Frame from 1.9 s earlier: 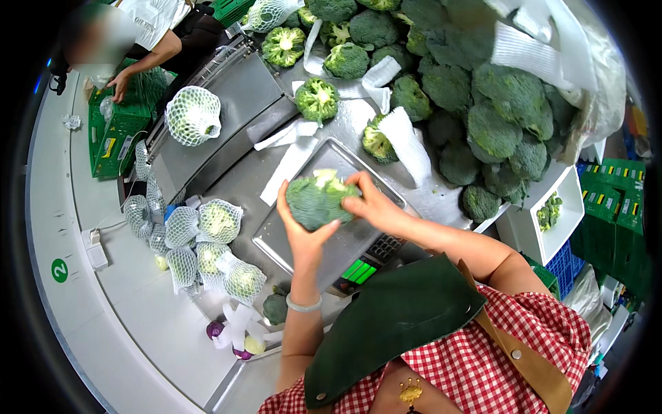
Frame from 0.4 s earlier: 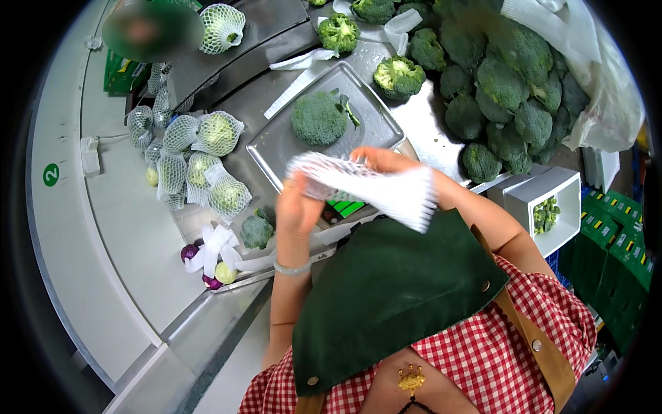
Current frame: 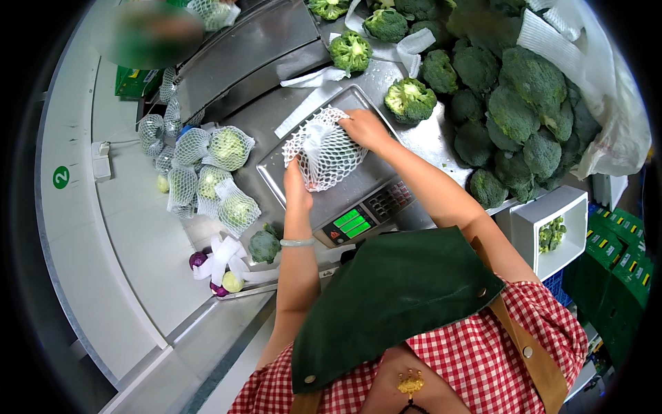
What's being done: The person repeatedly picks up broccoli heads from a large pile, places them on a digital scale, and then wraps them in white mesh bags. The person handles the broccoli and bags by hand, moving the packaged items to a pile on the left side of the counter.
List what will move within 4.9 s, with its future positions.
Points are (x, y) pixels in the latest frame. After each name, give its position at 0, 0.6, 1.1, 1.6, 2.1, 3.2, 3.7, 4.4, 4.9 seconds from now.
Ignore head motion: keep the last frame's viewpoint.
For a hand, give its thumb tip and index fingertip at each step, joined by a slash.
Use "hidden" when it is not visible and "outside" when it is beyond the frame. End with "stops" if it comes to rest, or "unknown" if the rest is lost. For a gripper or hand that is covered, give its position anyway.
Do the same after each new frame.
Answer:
broccoli head: (329, 151) (310, 219) (253, 85) (230, 29) (195, 1) stops
white foam mesh sleeve: (325, 150) (307, 226) (257, 77) (230, 28) (195, 1) stops
broccoli head: (410, 100) (410, 100) (410, 100) (407, 88) (325, 155) (323, 159) (323, 159) (321, 151) (340, 205)
white foam mesh sleeve: (413, 50) (413, 50) (413, 50) (413, 50) (413, 50) (294, 248) (327, 250) (322, 148) (343, 201)
left hand: (292, 157)/(302, 152) (267, 206)/(286, 186) (225, 110)/(241, 94) (205, 41)/(198, 44) (321, 163)/(317, 149) (261, 214)/(264, 202) (292, 211)/(309, 204) (283, 156)/(298, 144) (288, 203)/(307, 179)
right hand: (337, 123)/(342, 120) (349, 166)/(339, 162) (334, 125)/(317, 80) (410, 112)/(412, 87) (343, 135)/(346, 112) (280, 226)/(268, 186) (329, 222)/(321, 219) (316, 136)/(334, 127) (346, 170)/(342, 172)

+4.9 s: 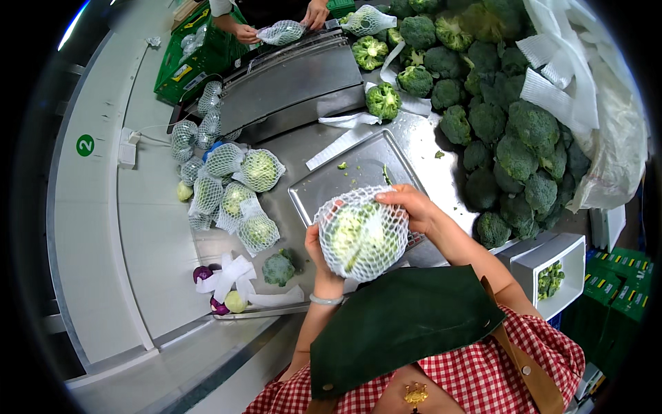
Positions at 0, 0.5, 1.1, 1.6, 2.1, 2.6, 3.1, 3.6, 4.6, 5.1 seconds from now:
broccoli head: (362, 234) (347, 214) (343, 226) (356, 205) (280, 63) (296, 80) stops
white foam mesh sleeve: (362, 234) (346, 215) (345, 223) (355, 206) (280, 63) (296, 80) stops
broccoli head: (415, 81) (415, 81) (415, 81) (415, 81) (408, 82) (365, 185) (357, 180) stops
white foam mesh sleeve: (415, 105) (415, 105) (415, 105) (415, 105) (415, 105) (415, 105) (399, 143) (363, 221) (324, 288) (366, 208)
left hand: (318, 224)/(339, 204) (303, 203)/(328, 185) (304, 202)/(345, 196) (325, 176)/(350, 152) (256, 73)/(254, 78) (376, 208)/(349, 170) (320, 201)/(306, 187) (302, 203)/(284, 182) (324, 240)/(333, 234) (343, 205)/(335, 194)
right hand: (378, 198)/(373, 200) (386, 200)/(379, 210) (393, 206)/(401, 198) (408, 123)/(411, 114) (405, 90)/(406, 76) (388, 141)/(391, 146) (427, 116)/(427, 116) (418, 238)/(390, 232) (361, 264)/(349, 240) (393, 190)/(396, 179)

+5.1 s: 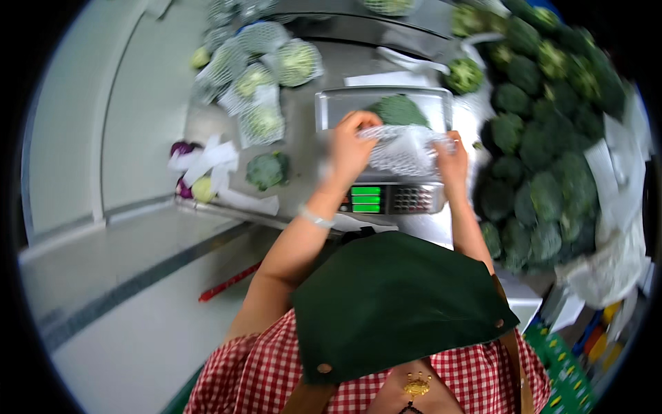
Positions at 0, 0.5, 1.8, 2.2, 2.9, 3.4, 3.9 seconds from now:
broccoli head: (397, 116) (364, 153) (207, 121) stops
white foam mesh sleeve: (398, 150) (359, 170) (203, 124) stops
large broccoli head: (574, 181) (574, 181) (574, 181) (542, 153) (452, 37) outside outside
white foam mesh sleeve: hidden hidden (228, 158) (233, 110) (375, 183) (323, 193) (388, 153)
left hand: (378, 134)/(375, 119) (333, 133)/(368, 130) (221, 177)/(217, 167) (226, 114)/(222, 112) (353, 127)/(348, 113) (344, 159)/(362, 158) (357, 142)/(353, 136)
right hand: (429, 149)/(436, 141) (389, 158)/(387, 149) (547, 190)/(572, 184) (528, 173)/(567, 161) (384, 161)/(377, 142) (402, 174)/(390, 167) (424, 142)/(422, 137)

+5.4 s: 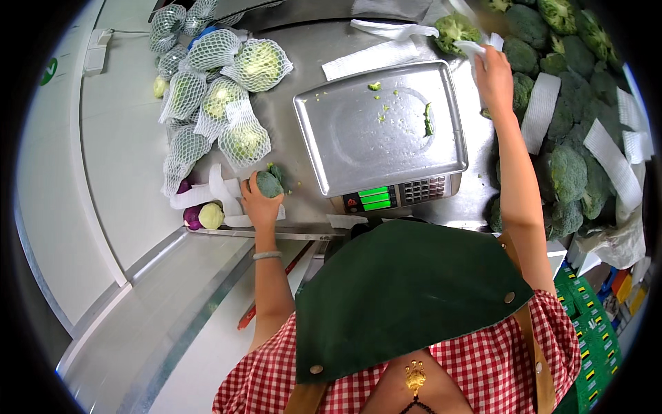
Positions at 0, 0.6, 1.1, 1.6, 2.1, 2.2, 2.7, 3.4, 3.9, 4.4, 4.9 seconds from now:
broccoli head: (454, 33) (454, 33) (441, 43) (389, 125) (414, 163) (414, 163) (414, 163) (403, 101) (404, 114) stops
small broccoli head: (269, 183) (283, 190) (288, 195) (288, 195) hidden hidden hidden (303, 135) (364, 136) (358, 130) (358, 130)
white foam mesh sleeve: (476, 49) (482, 85) (488, 101) (472, 184) (357, 289) (405, 282) (490, 210) (423, 193) (454, 228) (409, 268) (396, 178)
left hand: (276, 188)/(252, 175) (289, 185)/(264, 168) (360, 164)/(338, 137) (396, 149)/(378, 98) (306, 115)/(306, 98) (325, 121)/(325, 108) (323, 170)/(327, 157) (319, 147)/(283, 131) (383, 154)/(355, 108) (346, 166)/(361, 174) (339, 167)/(328, 148)
right hand: (477, 59)/(479, 50) (469, 73)/(484, 66) (460, 54)/(449, 51) (480, 153)/(493, 146) (426, 127)/(408, 105) (372, 151)/(362, 105) (427, 146)/(415, 141) (401, 127)/(421, 81) (427, 151)/(436, 114) (412, 210)/(395, 199) (419, 151)/(425, 146)

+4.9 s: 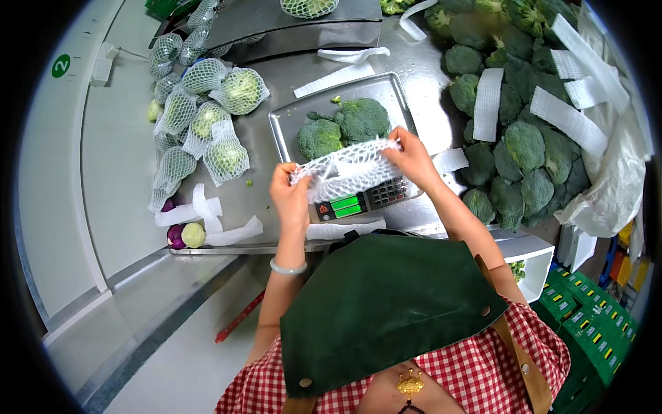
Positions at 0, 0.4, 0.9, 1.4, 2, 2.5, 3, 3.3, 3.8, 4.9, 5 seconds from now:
broccoli head: (362, 121) (362, 121) (380, 184) (282, 161) (208, 192) (201, 190) stops
small broccoli head: (320, 139) (320, 139) (340, 220) (285, 217) (222, 226) (185, 193) (192, 198) stops
white foam mesh sleeve: (344, 171) (342, 129) (361, 198) (281, 188) (214, 207) (194, 191) stops
white foam mesh sleeve: (449, 160) (449, 160) (449, 160) (449, 160) (449, 160) (453, 155) (430, 185) (338, 147) (262, 212) (344, 102) (373, 114)
broccoli head: (556, 151) (556, 151) (556, 151) (556, 151) (556, 151) (556, 151) (556, 151) (556, 151) (570, 161) (421, 131) (396, 130)
left hand: (304, 173)/(294, 157) (297, 134)/(304, 135) (324, 185)/(346, 185) (257, 197)/(274, 177) (209, 236)/(210, 212) (192, 203)/(187, 204) (385, 194)/(375, 137) (337, 151)/(342, 143) (256, 185)/(251, 184) (356, 102)/(339, 83) (377, 103)/(356, 75)
right hand: (379, 155)/(386, 150) (374, 97)/(384, 109) (388, 144)/(386, 144) (312, 184)/(307, 175) (284, 187)/(287, 181) (428, 170)/(426, 161) (430, 200)/(431, 191) (528, 177)/(542, 167) (575, 174)/(591, 165) (369, 151)/(375, 115) (384, 143)/(384, 121)

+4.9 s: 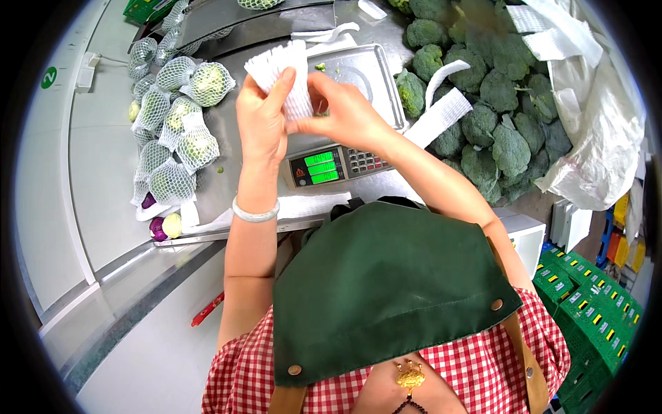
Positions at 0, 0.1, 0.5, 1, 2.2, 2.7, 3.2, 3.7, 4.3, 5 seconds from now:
white foam mesh sleeve: (281, 78) (303, 82) (248, 169) (331, 163) (190, 174) (165, 144) stops
broccoli head: (353, 93) (328, 94) (328, 94) (328, 94) (190, 173) (165, 144) stops
broccoli head: (410, 93) (410, 93) (410, 93) (410, 93) (410, 93) (407, 83) (358, 81) (343, 91) (334, 89) (334, 89)
white foam mesh sleeve: (439, 117) (439, 117) (439, 117) (439, 117) (439, 117) (439, 117) (433, 138) (413, 117) (285, 138) (322, 102)
left hand: (283, 73)/(271, 60) (291, 68)/(273, 48) (250, 106)/(255, 94) (285, 145)/(300, 132) (168, 176)/(177, 160) (155, 129)/(143, 134) (363, 104)/(342, 66) (347, 96)/(331, 63) (261, 104)/(279, 94) (288, 109)/(300, 107)
right hand: (301, 118)/(309, 85) (306, 105)/(311, 87) (295, 123)/(287, 98) (356, 164)/(345, 150) (352, 155)/(352, 149) (410, 84)/(415, 78) (411, 114)/(409, 105) (412, 138)/(413, 131) (321, 116)/(309, 110) (341, 81)/(341, 84)

